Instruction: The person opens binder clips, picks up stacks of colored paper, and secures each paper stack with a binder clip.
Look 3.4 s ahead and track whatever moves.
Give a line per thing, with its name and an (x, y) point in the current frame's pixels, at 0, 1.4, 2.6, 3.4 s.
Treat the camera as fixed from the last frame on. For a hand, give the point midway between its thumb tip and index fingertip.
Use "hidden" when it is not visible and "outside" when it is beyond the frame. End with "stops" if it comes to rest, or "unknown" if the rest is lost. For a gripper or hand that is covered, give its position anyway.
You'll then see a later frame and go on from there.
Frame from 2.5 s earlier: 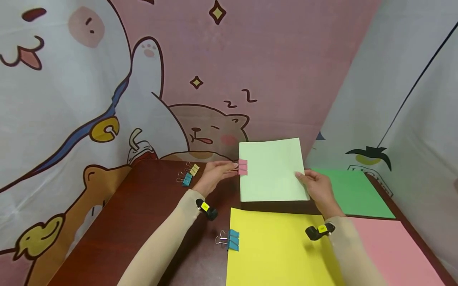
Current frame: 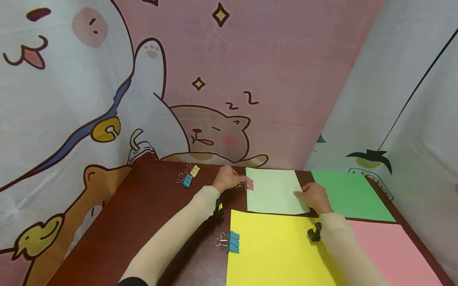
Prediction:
left hand: (248, 183) (240, 175) (201, 164) (184, 169)
right hand: (305, 195) (308, 192) (351, 193) (386, 226)

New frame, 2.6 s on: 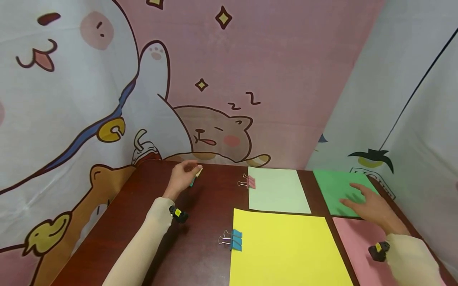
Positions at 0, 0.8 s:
left hand: (204, 164) (187, 168)
right hand: (353, 192) (387, 225)

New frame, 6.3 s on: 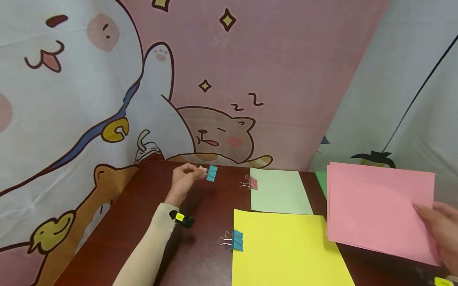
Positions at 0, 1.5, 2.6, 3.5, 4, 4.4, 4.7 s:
pink paper stack: (381, 211) (317, 182) (289, 182) (283, 182) (283, 182) (282, 183) (278, 183)
blue binder clip: (212, 173) (233, 170) (243, 173) stops
left hand: (206, 171) (227, 169) (235, 172) stops
right hand: (420, 201) (351, 177) (324, 176) (317, 176) (316, 176) (315, 176) (311, 177)

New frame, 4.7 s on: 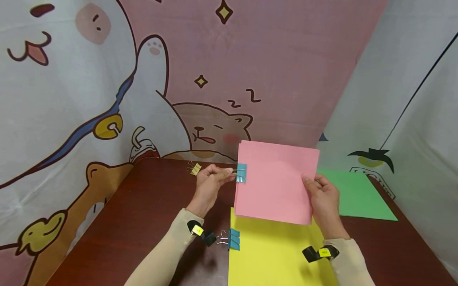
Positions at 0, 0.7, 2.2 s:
pink paper stack: (276, 182) (273, 184) (301, 190)
blue binder clip: (241, 173) (240, 172) (264, 183)
left hand: (233, 171) (231, 171) (259, 185)
right hand: (310, 175) (306, 176) (335, 180)

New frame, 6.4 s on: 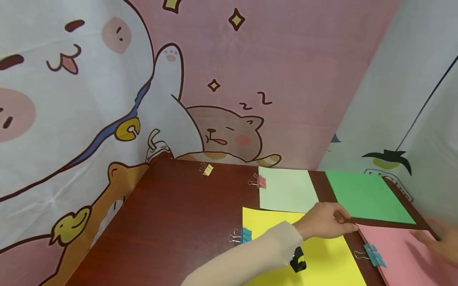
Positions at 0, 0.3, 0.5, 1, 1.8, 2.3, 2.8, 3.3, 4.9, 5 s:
left hand: (360, 225) (343, 207) (325, 192) (286, 170) (237, 157) (219, 154) (213, 158) (208, 166) stops

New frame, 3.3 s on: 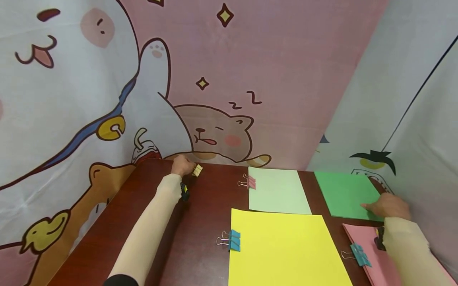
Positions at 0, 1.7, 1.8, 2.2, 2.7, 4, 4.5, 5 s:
green paper stack: (352, 195) hidden hidden hidden (354, 195) (355, 183) (342, 175) (328, 167)
yellow binder clip: (198, 170) (196, 170) (196, 170) (199, 171) (201, 168) (212, 165) (218, 164) (224, 163)
left hand: (197, 167) (196, 166) (197, 166) (197, 165) (201, 164) (210, 161) (216, 161) (221, 161)

